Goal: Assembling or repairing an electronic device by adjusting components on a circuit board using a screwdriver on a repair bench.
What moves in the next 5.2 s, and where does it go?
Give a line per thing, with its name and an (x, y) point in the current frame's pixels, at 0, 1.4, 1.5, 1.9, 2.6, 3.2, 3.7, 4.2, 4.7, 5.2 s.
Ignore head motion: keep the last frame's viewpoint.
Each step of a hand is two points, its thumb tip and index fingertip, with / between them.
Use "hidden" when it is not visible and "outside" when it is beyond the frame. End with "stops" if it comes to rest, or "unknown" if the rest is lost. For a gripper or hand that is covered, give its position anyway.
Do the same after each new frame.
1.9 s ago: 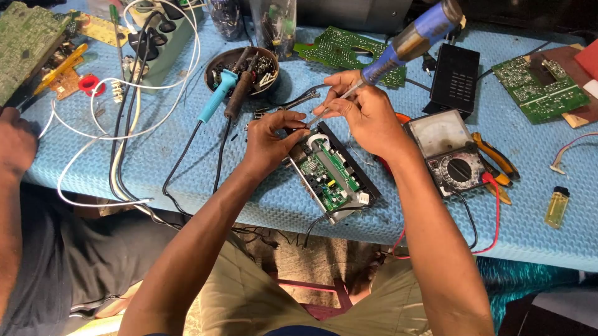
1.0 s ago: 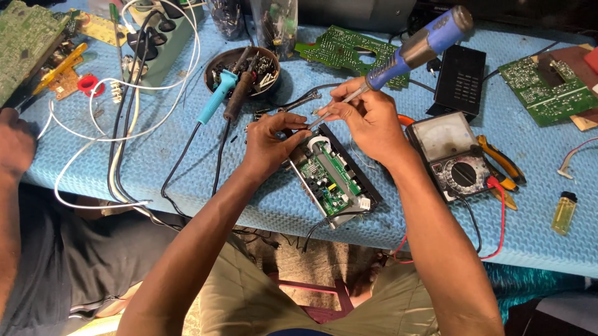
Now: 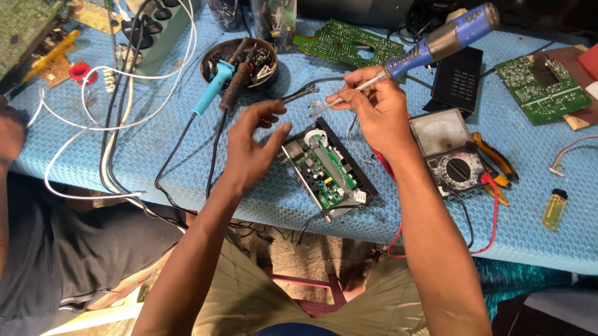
blue-handled screwdriver: (409, 60) (412, 63) (412, 62) (412, 63) (413, 64) (416, 64) (416, 63) (424, 60) (420, 61) (431, 57)
open black device chassis with green circuit board: (327, 169) (329, 170) (329, 169) (325, 174) (327, 174) (322, 175) (317, 171) (317, 164) (316, 163) (313, 161)
left hand: (288, 124)/(280, 107) (295, 199)/(341, 177) (295, 189)/(340, 179) (301, 187)/(338, 182) (323, 213)/(300, 182) (307, 203)/(302, 174) (282, 177)/(295, 157) (317, 172)/(291, 132) (313, 176)/(296, 137) (309, 174)/(295, 137)
right hand: (344, 90)/(346, 80) (348, 83)/(351, 75) (347, 83)/(352, 75) (348, 83)/(352, 77) (351, 81)/(354, 75) (351, 80)/(355, 74) (351, 81)/(356, 73) (356, 80)/(361, 72) (356, 79)/(360, 73) (365, 75)/(370, 68)

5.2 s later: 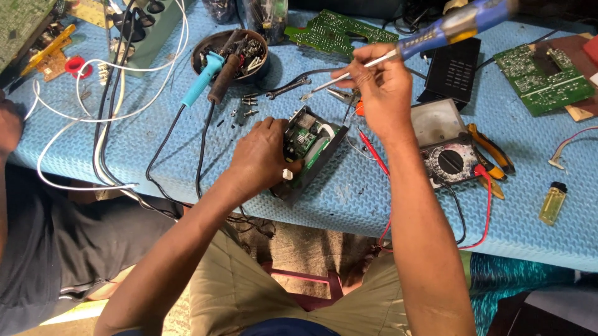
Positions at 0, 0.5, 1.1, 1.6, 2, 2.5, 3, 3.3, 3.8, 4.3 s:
blue-handled screwdriver: (419, 43) (427, 42) (438, 41) (436, 41) (434, 41) (432, 41) stops
open black device chassis with green circuit board: (305, 153) (298, 160) (300, 171) (292, 167) stops
left hand: (300, 165)/(286, 129) (294, 174)/(297, 124) (290, 180)/(304, 131) (284, 181)/(299, 132) (276, 179)/(272, 150) (280, 184)/(274, 160) (264, 194)/(263, 172) (263, 189)/(257, 170) (268, 186)/(261, 172) (267, 185)/(260, 165)
right hand: (352, 63)/(357, 55) (359, 59)/(363, 52) (367, 56)/(371, 48) (366, 55)/(369, 47) stops

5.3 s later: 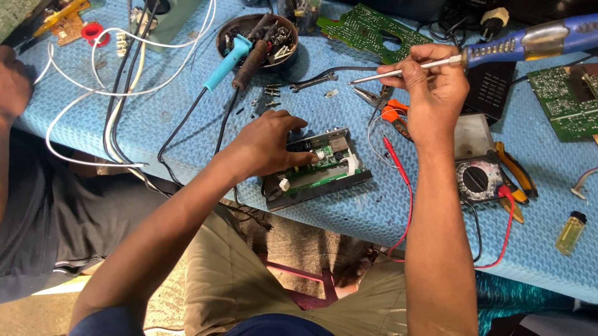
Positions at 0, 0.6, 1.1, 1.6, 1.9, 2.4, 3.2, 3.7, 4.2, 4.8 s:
blue-handled screwdriver: (484, 53) (490, 51) (491, 50) (490, 51) (492, 51) (493, 50) (493, 51) (486, 50) (473, 51) (419, 61)
left hand: (315, 158)/(304, 124) (316, 152)/(298, 147) (308, 154)/(304, 146) (311, 152)/(306, 144) (313, 152)/(306, 146) (311, 151)/(306, 142) (314, 151)/(314, 133) (340, 197)/(357, 172) (333, 186)/(349, 172) (338, 174)/(356, 168)
right hand: (407, 60)/(414, 52) (410, 60)/(415, 51) (411, 59)/(416, 50) (411, 58)/(415, 51) (412, 58)/(417, 49) (412, 58)/(417, 49) (414, 58)/(418, 52) (405, 63)/(410, 56) (394, 87)/(399, 80) (372, 116)/(368, 108)

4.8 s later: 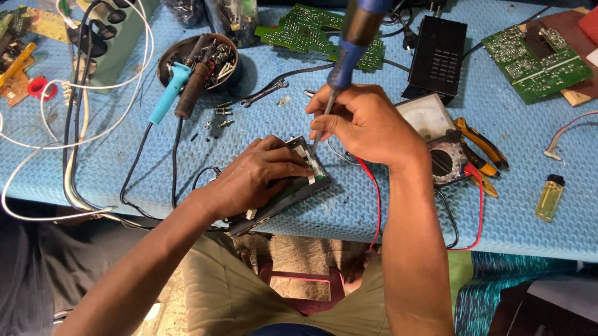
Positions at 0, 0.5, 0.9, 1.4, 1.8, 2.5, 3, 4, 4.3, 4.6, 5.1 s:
blue-handled screwdriver: (348, 58) (326, 68) (316, 72) (316, 73) (313, 73) (315, 80) (327, 78) (333, 85) (343, 95) (315, 97) (317, 95)
left hand: (298, 183)/(314, 174) (293, 182)/(310, 178) (296, 182)/(309, 181) (297, 181)/(310, 181) (297, 183)/(310, 182) (301, 181)/(310, 172) (319, 160)/(312, 146) (323, 158)/(309, 153) (325, 162)/(320, 154) (319, 164)/(315, 155) (309, 207)/(317, 172)
right hand: (315, 121)/(309, 114) (310, 124)/(307, 123) (305, 129)/(303, 128) (306, 129)/(305, 129) (302, 130)/(300, 129) (299, 140)/(309, 136) (300, 146)/(318, 139) (308, 130)/(305, 75) (357, 101)/(384, 11) (312, 99)/(316, 19) (309, 71)/(299, 8)

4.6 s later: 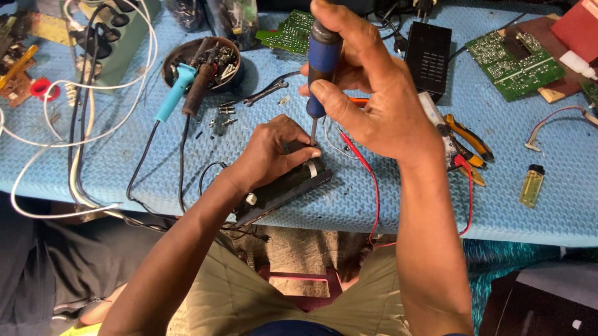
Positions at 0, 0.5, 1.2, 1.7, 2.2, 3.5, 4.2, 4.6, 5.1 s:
blue-handled screwdriver: (320, 84) (322, 82) (322, 83) (306, 91) (290, 95) (315, 91) (331, 86) (318, 91) (319, 87)
left hand: (319, 154)/(314, 146) (309, 197)/(316, 163) (310, 193)/(312, 165) (310, 193)/(310, 163) (309, 192)/(309, 165) stops
right hand: (317, 87)/(322, 15) (315, 60)/(308, 4) (294, 48)/outside (270, 85)/(286, 9) (292, 80)/(274, 5) (282, 80)/(300, 4) (316, 66)/(329, 1) (297, 73)/(303, 8) (288, 82)/(308, 3)

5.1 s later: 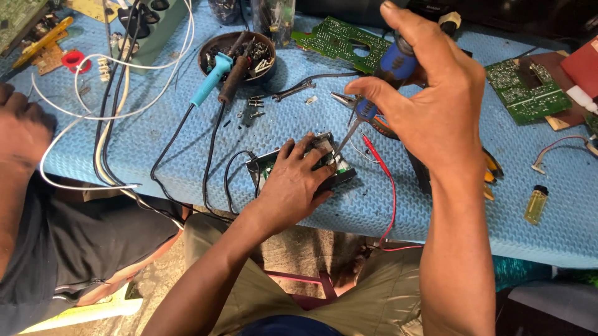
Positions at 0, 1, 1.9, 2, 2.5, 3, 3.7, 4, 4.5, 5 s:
blue-handled screwdriver: (378, 90) (372, 93) (365, 95) (365, 89) (377, 92) (389, 93) (380, 91) (381, 89) (376, 90) (374, 93)
right hand: (346, 82)/(387, 12) (365, 79)/(386, 10) (325, 97)/(364, 18) (336, 94)/(368, 5) (377, 71)/(387, 11) (375, 74)/(406, 14) (380, 72)/(393, 16) (381, 73)/(400, 10) (360, 80)/(391, 14) (331, 84)/(376, 21)

